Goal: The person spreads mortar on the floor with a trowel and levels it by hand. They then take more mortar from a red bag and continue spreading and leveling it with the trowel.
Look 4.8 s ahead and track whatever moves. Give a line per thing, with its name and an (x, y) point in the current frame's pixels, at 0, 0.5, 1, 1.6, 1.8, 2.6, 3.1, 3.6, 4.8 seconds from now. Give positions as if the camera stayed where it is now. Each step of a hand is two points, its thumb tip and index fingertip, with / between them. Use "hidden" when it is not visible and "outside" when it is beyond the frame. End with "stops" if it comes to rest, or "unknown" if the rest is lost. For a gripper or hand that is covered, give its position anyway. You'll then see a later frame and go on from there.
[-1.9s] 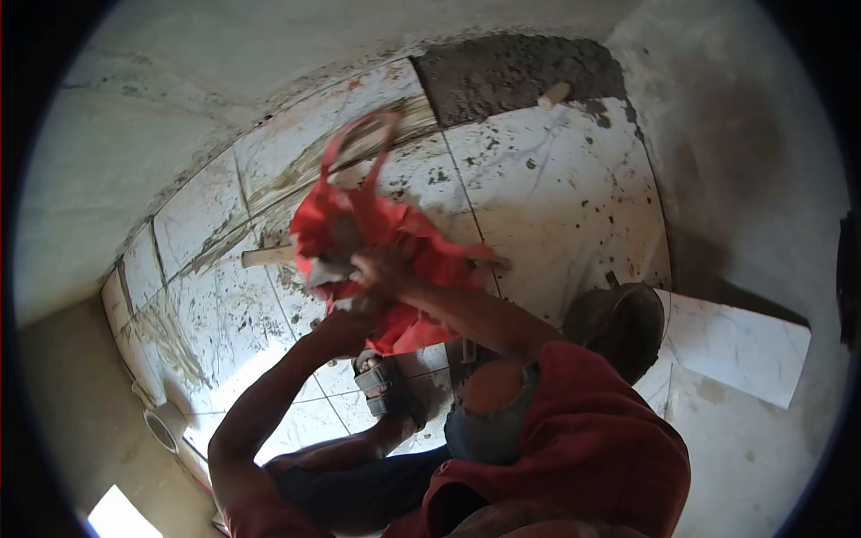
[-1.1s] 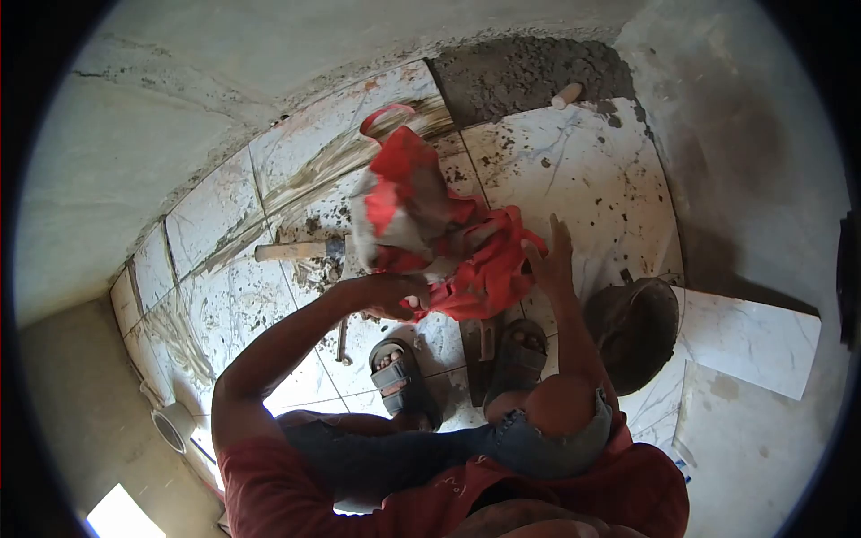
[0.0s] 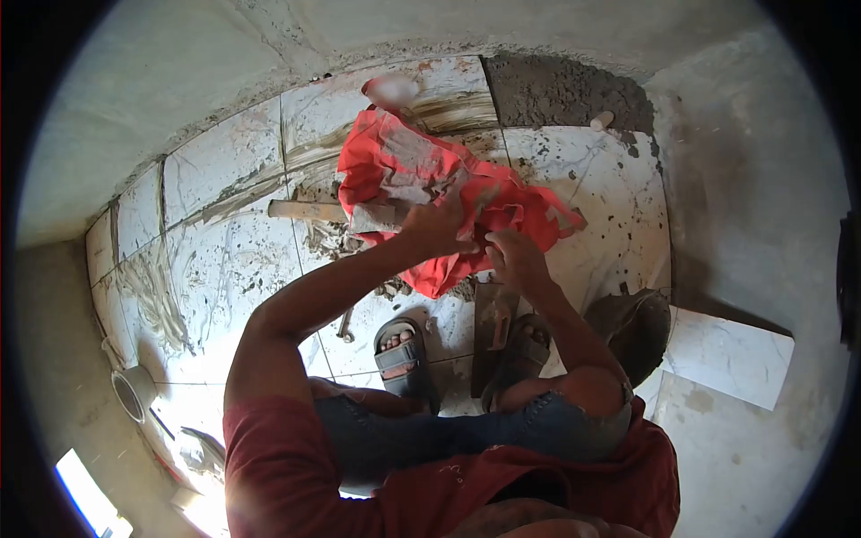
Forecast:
red fabric bag: (448, 204) (451, 192) (455, 206) (458, 191) (478, 177) (487, 184) (478, 216) (478, 209) (473, 198)
pointed trowel with wooden handle: (607, 116) (607, 116) (607, 116) (607, 116) (607, 116) (607, 116) (607, 116) (610, 113) (515, 209)
left hand: (468, 236)/(458, 198) (449, 216)/(450, 205) (457, 270)/(472, 241) (385, 168)/(388, 155) (402, 186)/(400, 157) (455, 191)/(466, 164) (436, 231)/(446, 205) (505, 218)/(509, 175) (408, 149)/(432, 141)
right hand: (491, 248)/(491, 235) (498, 246)/(496, 228) (493, 298)/(488, 279) (500, 236)/(489, 211) (526, 198)/(522, 175) (497, 269)/(489, 254) (500, 254)/(491, 247) (599, 105)/(595, 110) (544, 244)/(544, 218)

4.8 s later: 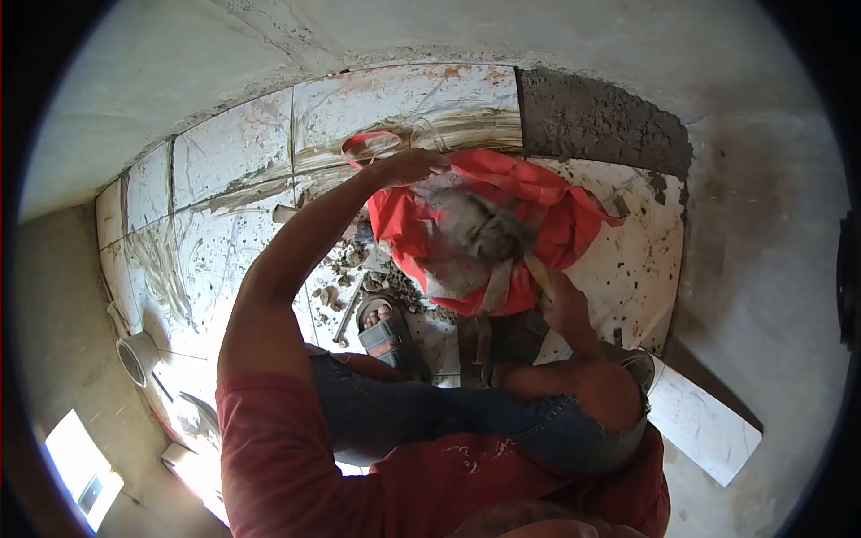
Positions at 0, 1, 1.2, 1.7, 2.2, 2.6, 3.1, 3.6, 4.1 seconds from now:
pointed trowel with wooden handle: (522, 252) (662, 245) (664, 183) (676, 225) (695, 191) (699, 167) (688, 157) (670, 165) (649, 153)
right hand: (543, 295)/(549, 268) (650, 249)/(643, 252) (649, 188)/(643, 190) (670, 246)/(664, 246) (684, 219)/(698, 210) (689, 198)/(704, 189) (678, 185)/(687, 177) (651, 195)/(670, 184) (641, 167)/(636, 166)

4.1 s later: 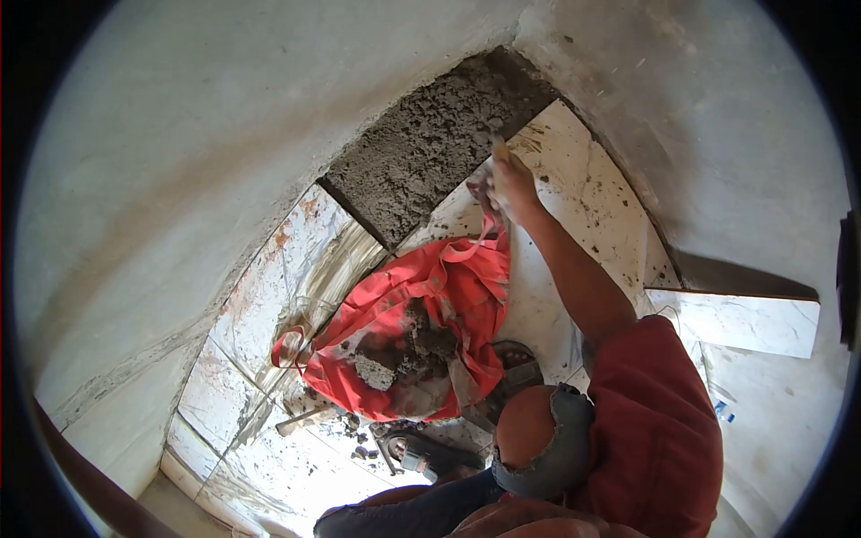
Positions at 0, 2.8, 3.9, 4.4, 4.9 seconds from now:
pointed trowel with wooden handle: (492, 130) (453, 154) (465, 229) (469, 129) (485, 116)
right hand: (496, 155)/(492, 154) (468, 175)/(460, 162) (506, 292)/(505, 256) (481, 138)/(481, 148) (496, 135)/(495, 135)

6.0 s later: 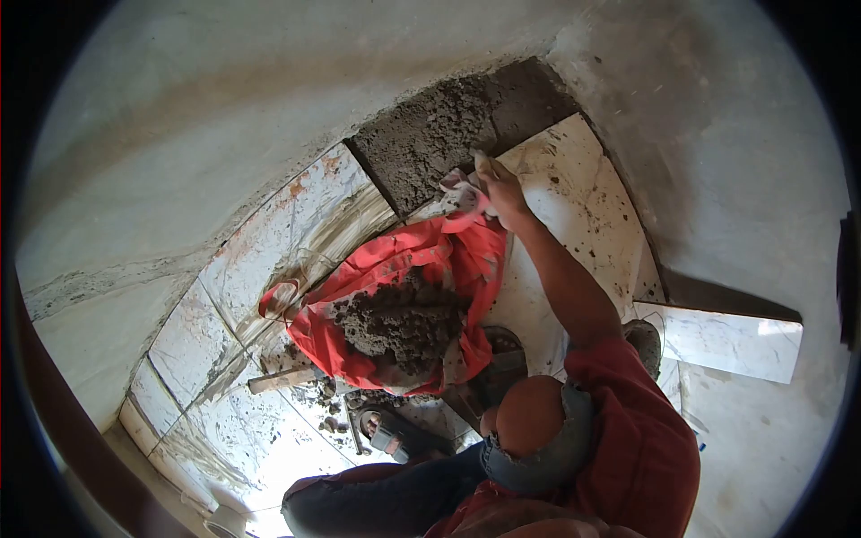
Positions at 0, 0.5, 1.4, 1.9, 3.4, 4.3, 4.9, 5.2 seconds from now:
pointed trowel with wooden handle: (476, 148) (469, 133) (454, 275) (487, 165) (492, 226) (450, 244) (447, 202) (426, 173)
right hand: (483, 162)/(480, 152) (487, 151)/(482, 140) (501, 313)/(486, 284) (494, 198)/(493, 200) (544, 279)/(529, 250) (501, 304)/(494, 272) (488, 202)/(485, 182) (467, 174)/(464, 154)

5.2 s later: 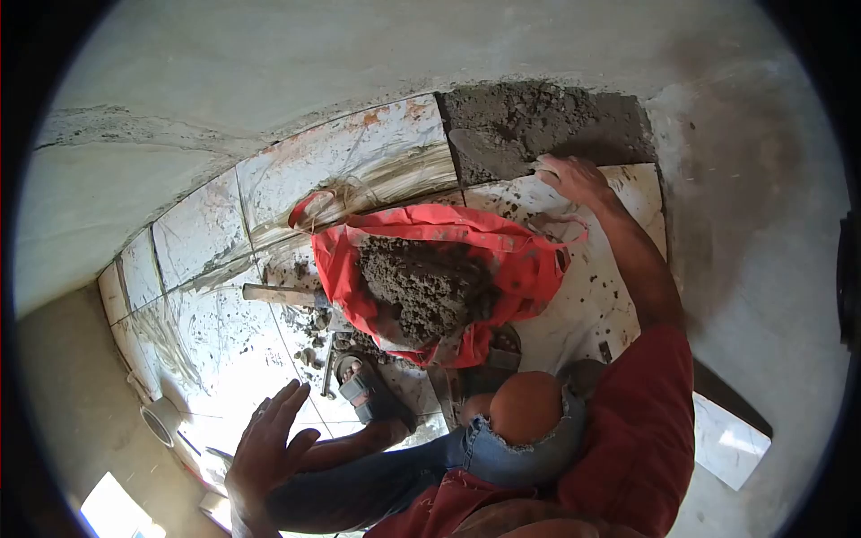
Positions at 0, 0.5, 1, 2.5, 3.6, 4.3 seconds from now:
pointed trowel with wooden handle: (503, 156) (509, 138) (523, 136) (494, 187) (535, 138) (548, 152)
left hand: (312, 435)/(302, 385) (318, 446)/(306, 396) (332, 468)/(323, 413) (337, 459)/(337, 406) (341, 444)/(342, 391) (346, 441)/(344, 390)
right hand: (541, 173)/(544, 154) (532, 144)/(538, 132) (543, 141)/(550, 125) (525, 207)/(534, 193) (562, 146)/(566, 149) (570, 181)/(578, 173)

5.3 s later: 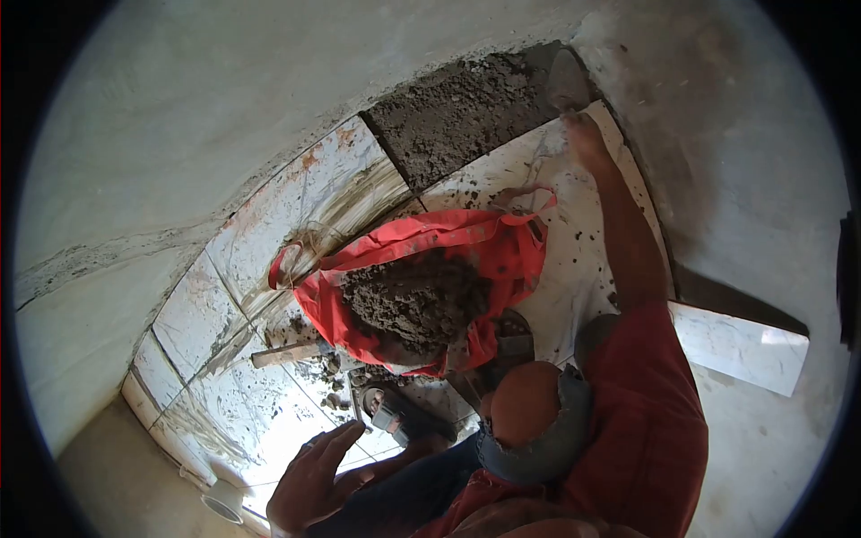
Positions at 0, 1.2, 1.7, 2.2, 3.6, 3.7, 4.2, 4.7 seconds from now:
pointed trowel with wooden handle: (568, 94) (497, 224) (519, 172) (474, 121) (522, 138) (517, 149) (476, 117) (489, 129)
left hand: (371, 472)/(357, 424) (371, 491)/(359, 441) (372, 489)/(360, 438) (378, 487)/(367, 435) unknown
right hand: (559, 114)/(565, 115) (516, 271)/(511, 258) (527, 228)/(537, 198) (472, 161)/(484, 136) (511, 158)/(513, 156) (504, 164)/(508, 161) (456, 130)/(464, 130) (487, 149)/(496, 134)

